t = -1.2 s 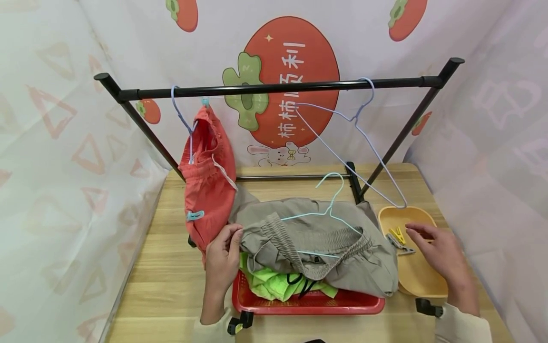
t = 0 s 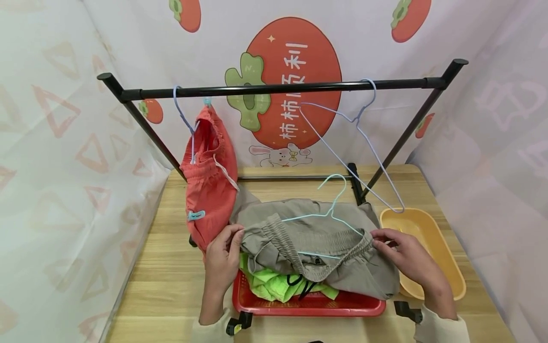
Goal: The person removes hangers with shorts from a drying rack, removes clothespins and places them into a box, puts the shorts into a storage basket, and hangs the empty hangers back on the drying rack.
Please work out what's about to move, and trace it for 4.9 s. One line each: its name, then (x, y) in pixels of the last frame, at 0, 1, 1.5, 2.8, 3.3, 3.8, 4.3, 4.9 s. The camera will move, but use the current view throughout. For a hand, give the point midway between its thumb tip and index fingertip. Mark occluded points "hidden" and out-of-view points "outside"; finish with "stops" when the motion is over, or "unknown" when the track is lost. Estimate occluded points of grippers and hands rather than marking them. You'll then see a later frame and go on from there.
mint green hanger: (328, 228) (320, 224) (315, 224) (307, 226) (303, 225) (299, 215) (303, 223) (306, 227)
left hand: (244, 232) (252, 236) (255, 234) (259, 232) (254, 231) (250, 229) (256, 234) (259, 236)
right hand: (374, 242) (377, 229) (372, 229) (374, 232) (393, 233) (401, 233) (389, 236) (385, 232)

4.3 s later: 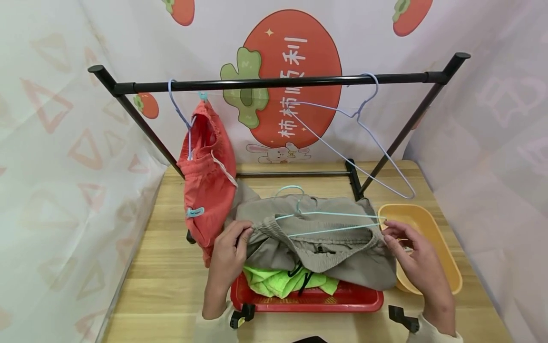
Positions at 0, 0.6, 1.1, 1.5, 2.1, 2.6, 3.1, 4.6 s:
mint green hanger: (301, 220) (304, 225) (307, 228) (322, 225) (341, 223) (353, 218) (370, 194) (340, 135)
left hand: (253, 231) (257, 233) (260, 235) (258, 236) (253, 236) (250, 237) (249, 238) (260, 257)
right hand: (389, 234) (385, 230) (383, 238) (401, 237) (424, 241) (442, 240) (451, 240) (390, 201)

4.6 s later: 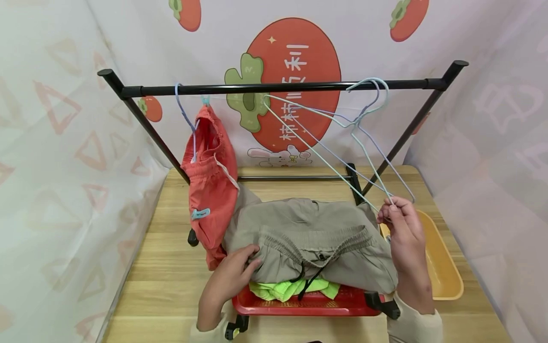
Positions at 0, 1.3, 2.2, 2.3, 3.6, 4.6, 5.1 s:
mint green hanger: (342, 139) (326, 136) (325, 139) stops
coral red shorts: (211, 183) (211, 183) (211, 183) (211, 183) (213, 182) (222, 180) (225, 176)
light blue clothespin: (200, 213) (200, 213) (200, 213) (200, 213) (208, 211) (217, 207) (215, 209)
left hand: (262, 260) (263, 261) (253, 259) (248, 256) (207, 221) (231, 222) (230, 223)
right hand: (391, 204) (385, 186) (374, 191) (375, 191) (387, 213) (360, 236) (357, 237)

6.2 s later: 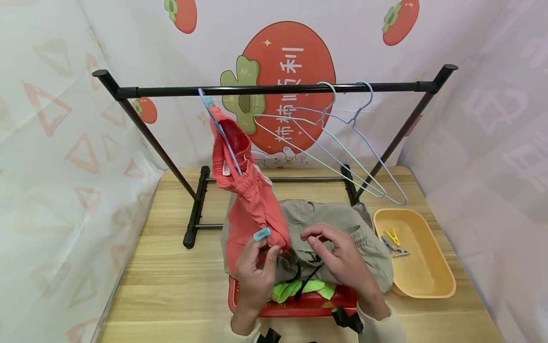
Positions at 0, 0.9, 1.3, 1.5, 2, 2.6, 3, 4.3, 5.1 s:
coral red shorts: (251, 200) (257, 206) (263, 208) (266, 207) (267, 214) (270, 226) (273, 233) (296, 244) (307, 244)
blue wire hanger: (228, 146) (237, 153) (244, 155) (260, 151) (266, 162) (299, 195) (300, 206) (310, 214) (320, 205)
light blue clothespin: (209, 102) (220, 123) (236, 126) (261, 117) (281, 127) (345, 176) (356, 194) (393, 221) (401, 229)
light blue clothespin: (262, 233) (269, 230) (264, 233) (262, 238) (243, 245) (214, 251) (203, 250) (205, 229) (233, 220)
left hand: (276, 246) (285, 246) (281, 251) (274, 257) (251, 265) (209, 266) (198, 264) (204, 240) (229, 228)
right hand: (307, 239) (292, 228) (299, 226) (305, 224) (317, 219) (335, 210) (359, 206) (398, 214) (408, 225)

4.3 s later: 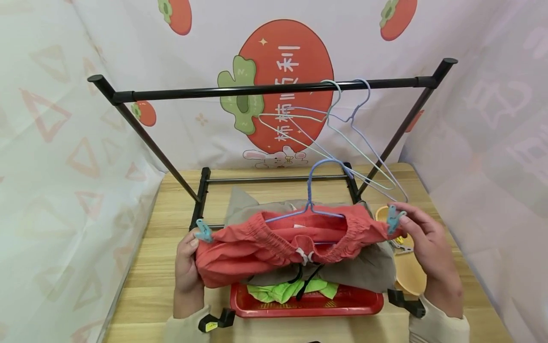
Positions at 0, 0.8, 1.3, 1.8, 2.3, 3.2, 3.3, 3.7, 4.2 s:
coral red shorts: (295, 244) (307, 244) (308, 244) (306, 246) stops
blue wire hanger: (309, 213) (320, 205) (320, 205) (321, 210) (320, 210) (320, 212) stops
light blue clothespin: (394, 219) (403, 227) (400, 229) (398, 234) (402, 236) (415, 232) (417, 232) (418, 230) (422, 234)
light blue clothespin: (204, 231) (232, 221) (236, 221) stops
left hand: (203, 242) (228, 230) stops
right hand: (398, 212) (409, 223) (408, 226) (406, 231) (412, 232) (428, 229) stops

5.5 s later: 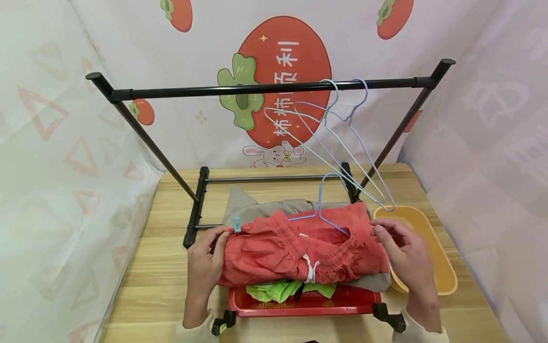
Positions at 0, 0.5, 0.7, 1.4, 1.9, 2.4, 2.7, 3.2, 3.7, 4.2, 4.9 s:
blue wire hanger: (319, 216) (320, 215) (322, 204) (321, 218) stops
right hand: (376, 229) (318, 229) (295, 226) (242, 218) (232, 222) (234, 230) (238, 229) (240, 228) stops

